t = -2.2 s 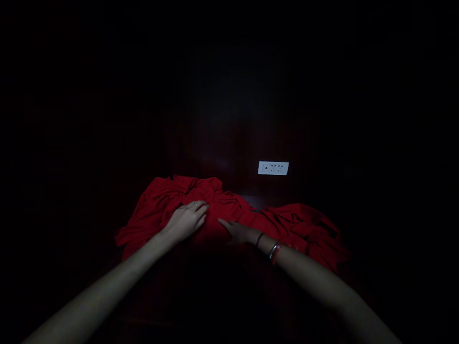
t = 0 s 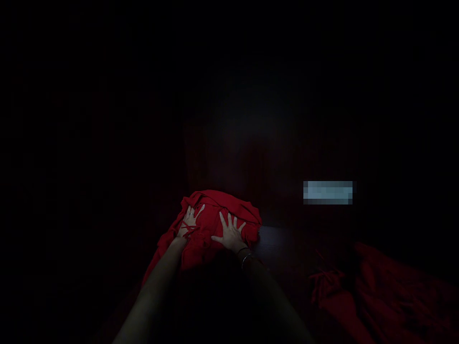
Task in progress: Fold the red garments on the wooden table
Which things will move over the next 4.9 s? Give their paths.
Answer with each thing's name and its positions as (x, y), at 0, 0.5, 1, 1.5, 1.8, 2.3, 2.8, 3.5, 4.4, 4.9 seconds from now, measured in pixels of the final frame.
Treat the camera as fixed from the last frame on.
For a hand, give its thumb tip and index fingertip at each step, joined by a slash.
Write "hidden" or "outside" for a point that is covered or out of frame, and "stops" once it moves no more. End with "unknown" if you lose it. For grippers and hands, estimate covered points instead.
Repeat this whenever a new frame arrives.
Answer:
pile of red garments: (209, 225) (201, 232) (212, 217) (217, 229) (216, 250) stops
long red fringed scarf: (384, 296) (384, 296) (384, 296) (384, 296) (391, 318) (387, 281) (289, 292) (281, 269) (248, 257) (249, 227)
left hand: (200, 218)/(205, 207) (190, 271)/(185, 234) (207, 236)/(199, 213) (201, 252)/(196, 228) (218, 318)/(209, 281) (406, 306)/(348, 249) (154, 265)/(157, 263) (248, 270)/(251, 269) (157, 208)/(156, 205) (120, 211)/(118, 207)
right hand: (213, 234)/(222, 212) (215, 247)/(220, 215) (218, 229)/(220, 207) (282, 267)/(271, 243) outside/(401, 300) (454, 209)/(430, 201) (359, 338)/(324, 277) (359, 266)/(351, 270) (400, 291)/(366, 259) outside

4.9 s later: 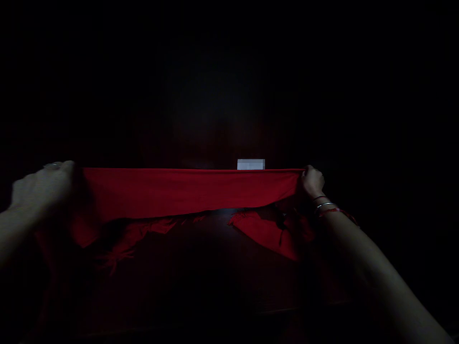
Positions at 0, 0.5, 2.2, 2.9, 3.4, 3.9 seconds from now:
long red fringed scarf: (194, 191) (216, 217) (166, 198) (186, 184) (167, 217) (180, 203)
left hand: (83, 178)/(78, 179) (156, 190)/(153, 182) (118, 140)/(115, 139) (117, 149)/(117, 151) (156, 160)/(159, 164) (152, 157)/(151, 158)
right hand: (304, 171)/(301, 170) (261, 143)/(263, 148) (250, 212)/(249, 211) (289, 170)/(288, 171) (174, 193)/(174, 192) (230, 203)/(231, 203)

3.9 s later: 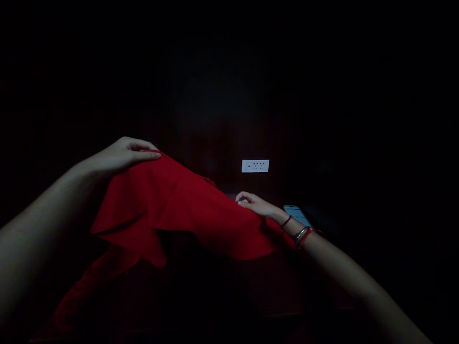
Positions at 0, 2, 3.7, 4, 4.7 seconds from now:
long red fringed scarf: (186, 203) (221, 185) (256, 177) (245, 224) (241, 207)
left hand: (162, 156)/(159, 157) (140, 165)/(135, 169) (142, 214)/(142, 215) (159, 181)/(160, 184) (146, 185)/(153, 179)
right hand: (238, 203)/(238, 203) (308, 157)/(307, 155) (334, 113)/(334, 117) (253, 182)/(253, 172) (245, 160)/(245, 162)

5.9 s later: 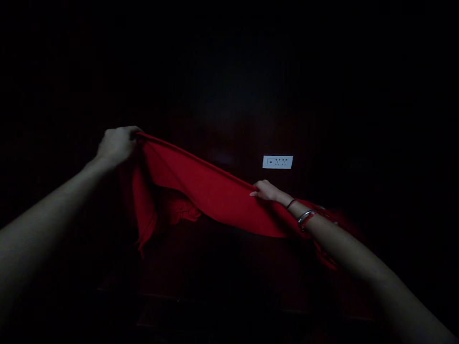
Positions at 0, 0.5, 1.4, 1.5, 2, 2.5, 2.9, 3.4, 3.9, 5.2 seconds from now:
long red fringed scarf: (233, 203) (245, 199) (237, 198) (263, 204) (245, 214) (246, 226) (249, 226) (248, 229) (251, 233) (237, 219)
left hand: (138, 141)/(143, 135) (206, 177)/(206, 175) (207, 190)/(206, 170) (241, 196)/(239, 175) (225, 191)/(231, 190) (224, 205)/(226, 207) (228, 211)/(232, 210) (221, 206)/(226, 207) (252, 235)/(256, 215) (202, 192)/(203, 190)
right hand: (251, 194)/(254, 196) (262, 184)/(260, 186) (259, 181)/(260, 181) (253, 179)/(253, 179) (262, 198)/(264, 196) (269, 218)/(268, 217) (283, 209)/(282, 205) (278, 216)/(275, 212) (275, 216)/(273, 219) (309, 205)/(311, 206)

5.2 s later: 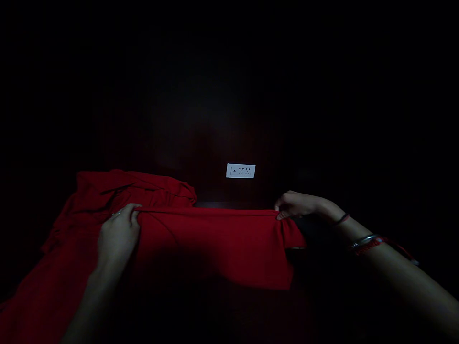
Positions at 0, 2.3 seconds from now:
long red fringed scarf: (194, 248) (199, 274)
left hand: (140, 213)/(144, 209) (165, 219)/(164, 214)
right hand: (277, 218)/(279, 218) (267, 250)/(264, 248)

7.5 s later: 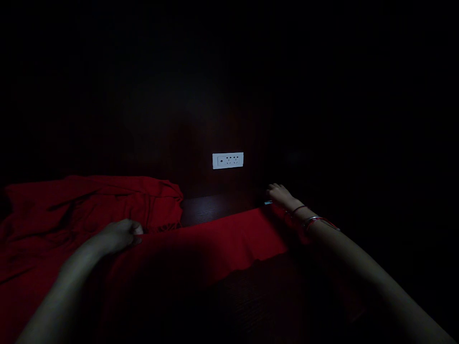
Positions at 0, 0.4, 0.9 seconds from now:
long red fringed scarf: (172, 263) (164, 267) (152, 263)
right hand: (269, 197)/(266, 197) (166, 239)/(162, 234) (196, 209)/(195, 214)

